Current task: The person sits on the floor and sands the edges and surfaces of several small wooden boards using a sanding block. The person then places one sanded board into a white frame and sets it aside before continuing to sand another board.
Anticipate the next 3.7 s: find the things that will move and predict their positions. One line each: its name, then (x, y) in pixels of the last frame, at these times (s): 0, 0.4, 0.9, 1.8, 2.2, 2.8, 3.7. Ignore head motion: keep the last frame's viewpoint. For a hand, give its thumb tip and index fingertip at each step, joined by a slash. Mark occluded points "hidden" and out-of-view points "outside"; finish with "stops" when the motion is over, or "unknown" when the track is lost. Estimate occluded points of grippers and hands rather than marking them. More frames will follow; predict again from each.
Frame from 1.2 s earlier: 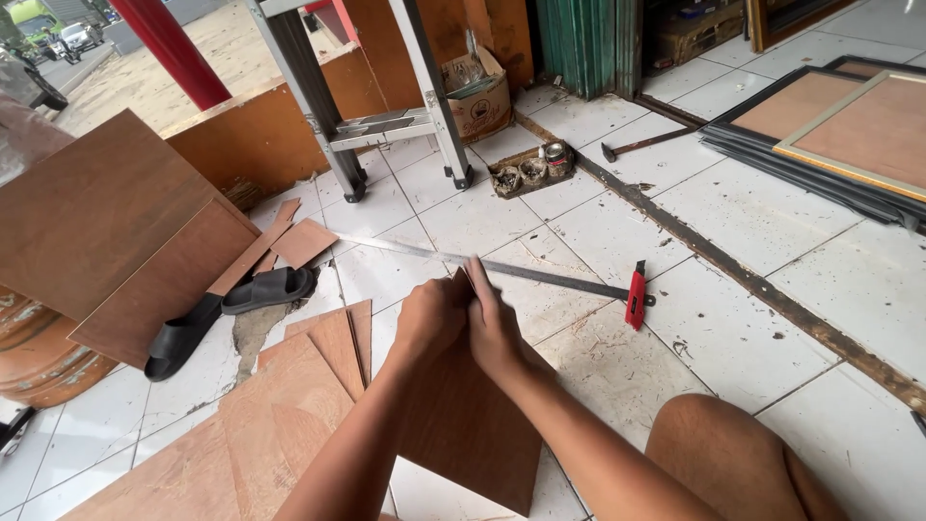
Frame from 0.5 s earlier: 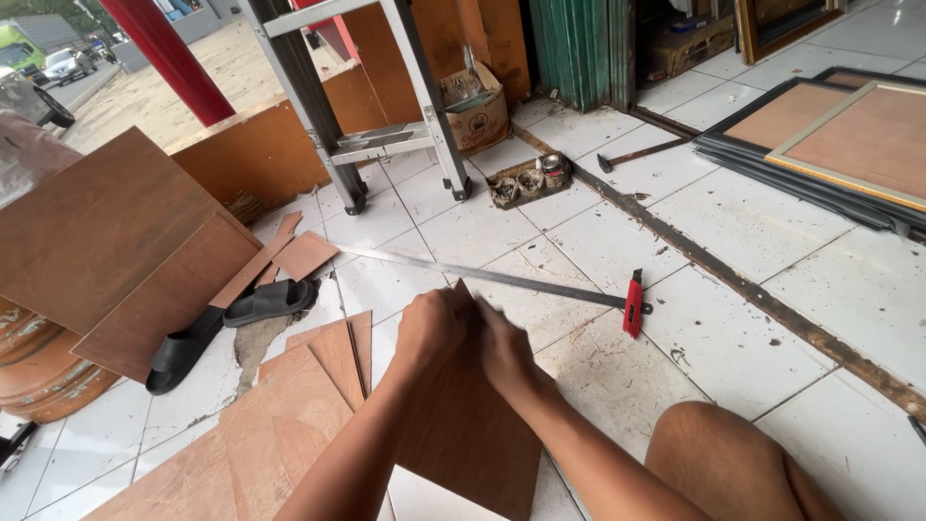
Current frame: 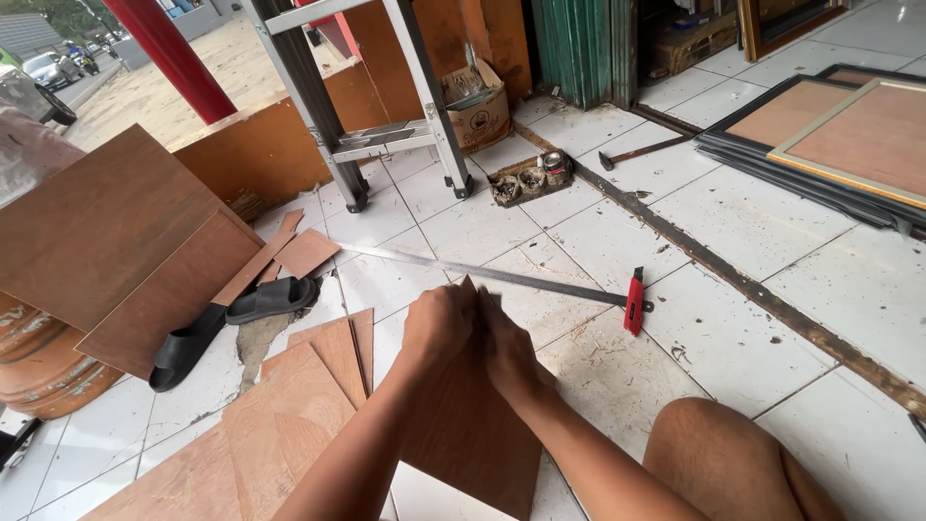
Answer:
small brown plywood board: (467, 420) (464, 404) (448, 371) (407, 335) (409, 333) (415, 329) (398, 330)
small dark sanding block: (483, 298) (522, 345) (536, 334) (429, 330) (439, 331) (443, 326) (448, 320)
left hand: (466, 316)/(469, 307) (452, 313)/(457, 309) (461, 310)/(458, 298) (440, 355)/(406, 335) (440, 346)/(409, 334) (444, 341)/(410, 331) (398, 326)/(355, 330)
right hand: (496, 334)/(480, 290) (522, 373)/(517, 336) (539, 359)/(534, 328) (460, 359)/(428, 330) (460, 362)/(434, 327) (462, 360)/(445, 330) (463, 345)/(440, 316)

